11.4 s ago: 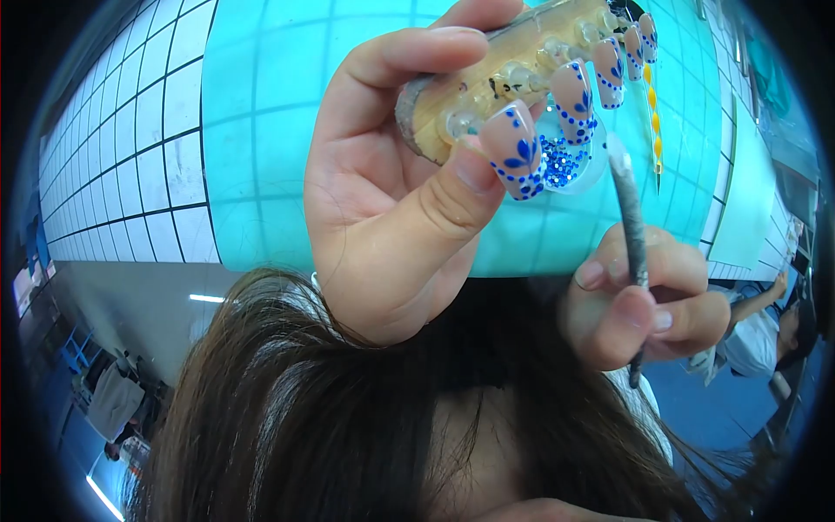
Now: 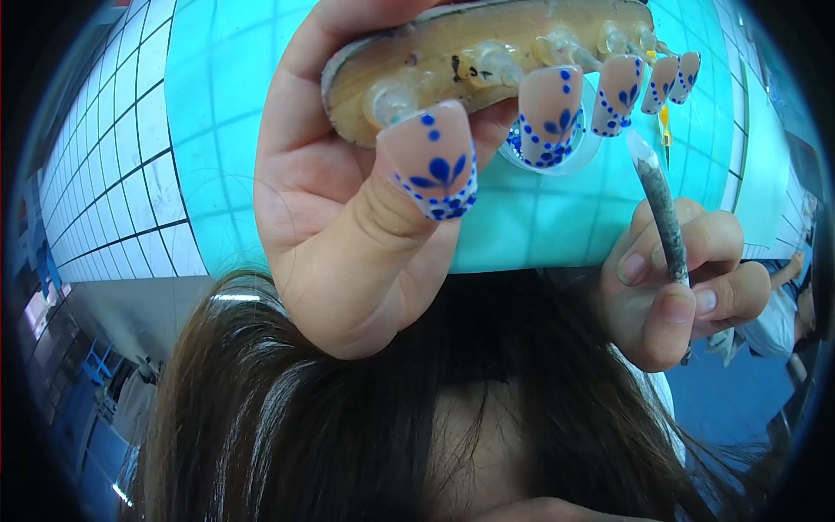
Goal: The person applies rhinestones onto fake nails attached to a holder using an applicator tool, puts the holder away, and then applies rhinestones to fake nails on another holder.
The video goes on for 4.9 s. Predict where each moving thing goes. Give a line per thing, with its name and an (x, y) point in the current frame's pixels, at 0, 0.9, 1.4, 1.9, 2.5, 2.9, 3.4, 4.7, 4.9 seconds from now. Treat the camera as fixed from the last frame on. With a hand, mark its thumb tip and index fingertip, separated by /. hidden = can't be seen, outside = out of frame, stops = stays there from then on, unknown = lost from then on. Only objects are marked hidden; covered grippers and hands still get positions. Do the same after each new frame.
gray rhinestone applicator pencil with white tip: (672, 238) (679, 238) (634, 222) (619, 215) (637, 197) (661, 212) (646, 199) (664, 229) (665, 224)
right hand: (673, 295)/(706, 295) (683, 298)/(708, 300) (645, 229)/(677, 246) (603, 202)/(653, 217) (629, 196)/(671, 214) (665, 226)/(693, 245) (642, 198)/(678, 223) (671, 286)/(698, 283) (671, 276)/(702, 277)

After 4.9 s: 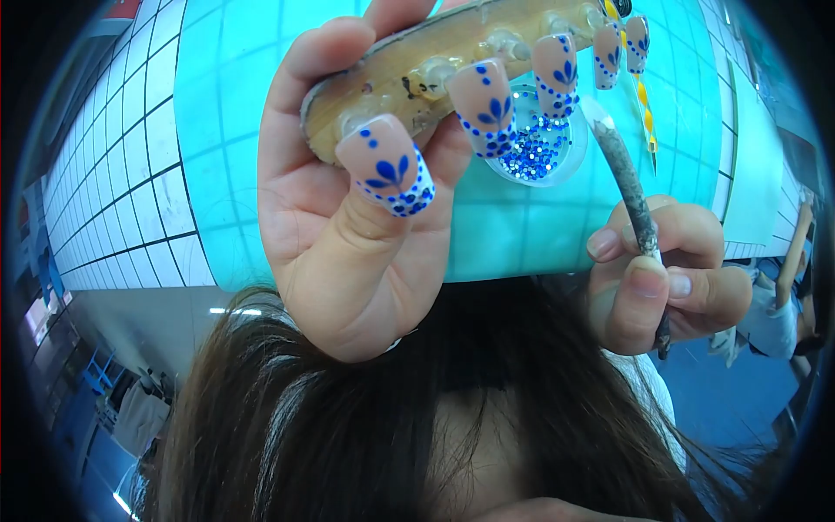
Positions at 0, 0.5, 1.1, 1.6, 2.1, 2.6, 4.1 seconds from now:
gray rhinestone applicator pencil with white tip: (643, 224) (648, 229) (539, 264) (539, 249) (672, 229) (668, 214) (689, 207)
small blue rhinestone: hidden hidden (455, 146) (534, 122) (636, 103) (626, 85) (634, 85)
right hand: (651, 273)/(681, 272) (656, 281)/(685, 277) (530, 261)/(577, 285) (525, 239)/(567, 271) (634, 283)/(711, 293) (637, 258)/(710, 269) (727, 233)/(717, 240)

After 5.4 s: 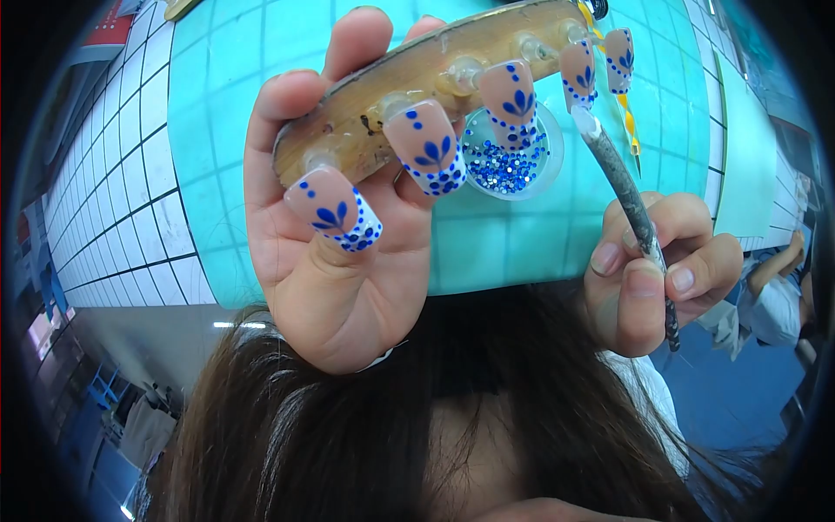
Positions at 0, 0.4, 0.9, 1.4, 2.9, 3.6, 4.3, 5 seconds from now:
wooden holder with five blue-patterned fake nails: (431, 90) (430, 88) (430, 89) (427, 85) (444, 95) hidden hidden (463, 92)
gray rhinestone applicator pencil with white tip: (645, 227) (643, 225) (641, 225) (644, 232) (674, 223) (678, 234) (678, 223) (627, 230)
small blue rhinestone: hidden hidden hidden (587, 132) hidden (609, 168) hidden hidden
left hand: (324, 201)/(269, 84) (334, 201)/(272, 80) (335, 198)/(274, 84) (325, 192)/(264, 92) (301, 206)/(262, 97) unknown
right hand: (642, 265)/(684, 276) (640, 264)/(683, 277) (641, 273)/(683, 281) (654, 266)/(688, 265) (699, 246)/(714, 219) (709, 252)/(714, 231) (715, 222)/(713, 217) (609, 247)/(662, 255)

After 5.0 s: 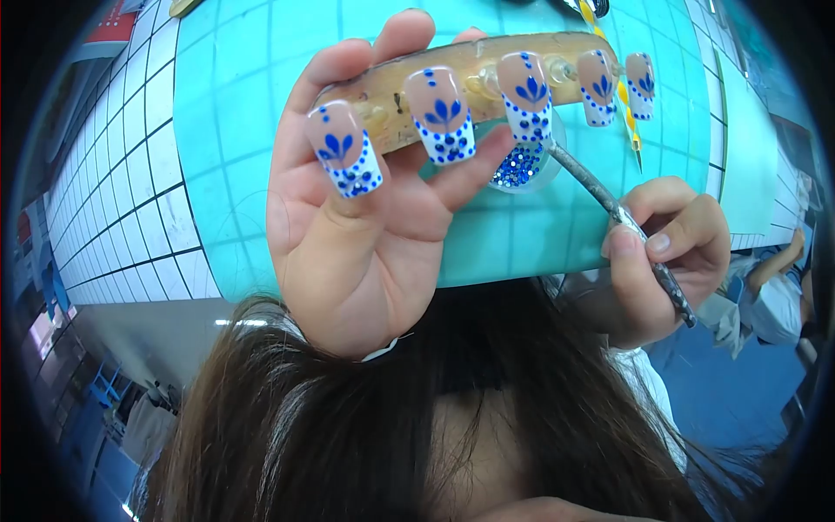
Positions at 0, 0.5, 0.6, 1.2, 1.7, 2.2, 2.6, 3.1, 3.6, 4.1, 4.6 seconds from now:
wooden holder with five blue-patterned fake nails: (467, 86) (470, 85) (470, 86) (468, 97) (449, 93) (437, 95) (444, 95) (458, 94) hidden hidden (431, 84)
gray rhinestone applicator pencil with white tip: (626, 222) (664, 233) (650, 227) (651, 227) (635, 230) (603, 262) (615, 274) (655, 243) (662, 229) (667, 228) (611, 226)
small blue rhinestone: hidden hidden hidden hidden hidden hidden (582, 162) (585, 141) hidden hidden hidden
left hand: (323, 155)/(338, 43) (306, 153)/(321, 53) unknown
right hand: (609, 239)/(661, 246) (647, 239)/(687, 259) (637, 241)/(678, 258) (640, 239)/(675, 253) (632, 232)/(680, 254) (576, 254)/(634, 280) (617, 292)/(649, 314) (671, 276)/(691, 269) (680, 257)/(697, 255) (688, 255)/(699, 256) (606, 225)/(649, 243)

